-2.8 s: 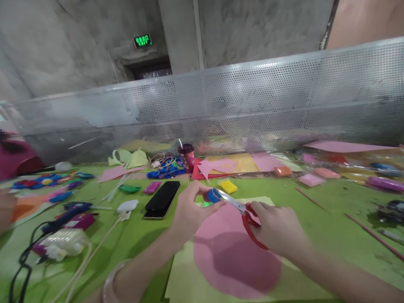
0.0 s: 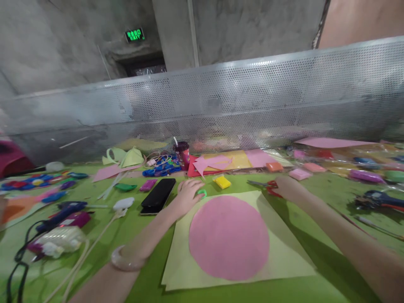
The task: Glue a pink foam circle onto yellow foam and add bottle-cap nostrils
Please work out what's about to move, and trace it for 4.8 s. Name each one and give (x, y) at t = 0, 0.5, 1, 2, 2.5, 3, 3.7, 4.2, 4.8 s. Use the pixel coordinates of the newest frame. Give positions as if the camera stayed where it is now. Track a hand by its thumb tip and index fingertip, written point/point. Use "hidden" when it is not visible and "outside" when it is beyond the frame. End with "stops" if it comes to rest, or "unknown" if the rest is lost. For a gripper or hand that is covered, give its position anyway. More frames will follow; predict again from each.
red-handled scissors: hidden hidden (267, 186) (267, 186) (262, 179) (256, 171) (235, 194) stops
blue bottle cap: hidden (193, 188) (193, 188) (193, 188) (193, 188) (193, 188) (206, 184) (209, 188) (209, 189)
yellow foam sheet with pink circle: (229, 237) (232, 240) (244, 272) (241, 271) (236, 267) (235, 254) stops
left hand: (205, 194)/(206, 185) (222, 212)/(216, 197) (225, 236)/(226, 221) (235, 235)/(224, 224) (233, 216)/(235, 204) (195, 197)/(196, 183) (213, 186)/(206, 181) (218, 191)/(208, 186) (220, 192)/(210, 188)

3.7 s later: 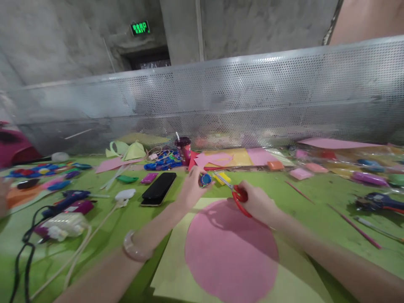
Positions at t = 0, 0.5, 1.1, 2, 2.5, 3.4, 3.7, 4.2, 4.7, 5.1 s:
red-handled scissors: (234, 190) (234, 192) (234, 191) (234, 194) (241, 198) (241, 195) (242, 193) (240, 193) (237, 191) (236, 190)
left hand: (213, 182)/(206, 176) (217, 187)/(208, 181) (220, 188)/(209, 183) (219, 189)/(208, 186) (217, 186)/(210, 180) (215, 178)/(217, 169) (214, 179)/(218, 167) (216, 180)/(208, 169) stops
right hand: (234, 197)/(239, 195) (237, 195)/(240, 193) (239, 195)/(242, 193) (242, 196)/(243, 198) (246, 203)/(248, 209) (241, 205)/(257, 210) (244, 206)/(261, 209) (241, 200)/(246, 202) (242, 199)/(244, 200) (241, 196)/(243, 197)

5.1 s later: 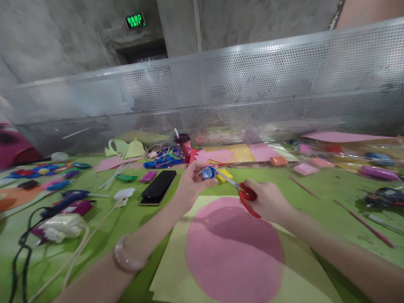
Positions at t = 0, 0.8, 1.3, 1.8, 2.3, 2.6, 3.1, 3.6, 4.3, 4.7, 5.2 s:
right hand: (243, 193)/(245, 194) (244, 193)/(247, 195) (244, 192)/(246, 193) (244, 192)/(248, 195) (245, 192)/(247, 195) (246, 189)/(249, 192) (245, 191)/(247, 193) (245, 189)/(249, 192) (248, 186)/(251, 186) stops

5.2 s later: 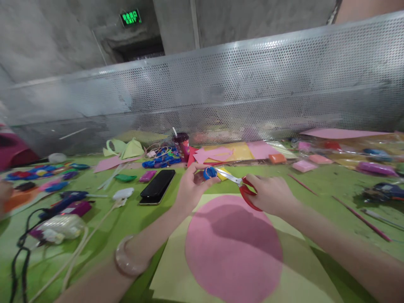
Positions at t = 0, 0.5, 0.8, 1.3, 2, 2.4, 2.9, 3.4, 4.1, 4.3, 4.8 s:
red-handled scissors: (240, 182) (247, 172) (244, 177) (242, 190) (248, 171) (252, 177) (251, 182) (248, 180) (244, 177) (243, 178) (239, 181)
blue bottle cap: (210, 173) (212, 177) (211, 173) (203, 169) (203, 169) (217, 198) (219, 201) (221, 204) (213, 175) (210, 173) (213, 171)
yellow foam sheet with pink circle: (233, 244) (233, 244) (233, 244) (233, 244) (233, 244) (233, 245) (235, 253) (240, 262) stops
left hand: (219, 178)/(208, 170) (221, 180)/(212, 174) (219, 176)/(209, 169) (196, 164)/(204, 170) (201, 162)/(203, 170) (221, 204)/(223, 198) (221, 210)/(226, 200) (225, 217)/(226, 204) (219, 181)/(213, 170) (218, 182)/(214, 168) (214, 174)/(214, 167)
right hand: (245, 185)/(248, 184) (253, 177)/(255, 180) (252, 180)/(253, 179) (249, 186)/(248, 185) (248, 177)/(250, 178) (247, 184)/(255, 183) (257, 188)/(257, 188) unknown

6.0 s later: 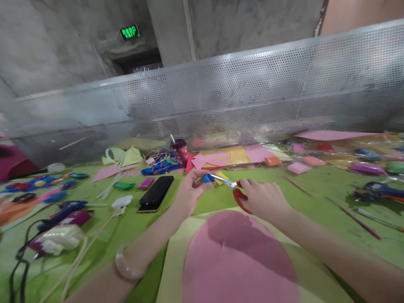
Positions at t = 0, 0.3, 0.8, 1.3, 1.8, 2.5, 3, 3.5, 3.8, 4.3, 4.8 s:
left hand: (214, 183)/(207, 175) (211, 180)/(205, 173) (207, 178)/(203, 170) (208, 178)/(203, 169) (212, 183)/(205, 174) (210, 182)/(203, 171) (212, 182)/(205, 173) (208, 179)/(203, 169) (208, 180)/(202, 169) (211, 181)/(202, 171) (211, 182)/(202, 172)
right hand: (241, 189)/(244, 190) (240, 191)/(244, 195) (230, 199)/(242, 206) (231, 198)/(241, 202) (239, 192)/(243, 195) (239, 197)/(242, 206) (239, 191)/(244, 196) (236, 200)/(242, 206) (230, 200)/(242, 205) (240, 193)/(244, 199) (239, 192)/(243, 196)

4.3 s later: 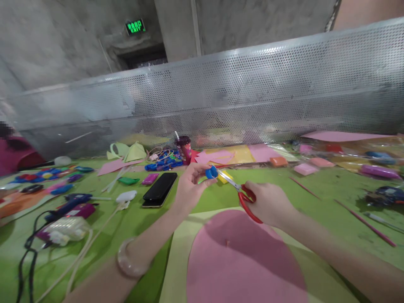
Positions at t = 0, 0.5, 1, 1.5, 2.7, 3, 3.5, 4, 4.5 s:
right hand: (245, 193)/(250, 199) (245, 192)/(249, 195) (247, 193)/(251, 202) (237, 201)/(253, 208) (246, 189)/(248, 188) (247, 188)/(249, 188) (247, 187)/(250, 188) (248, 187)/(252, 192) (242, 202)/(256, 205)

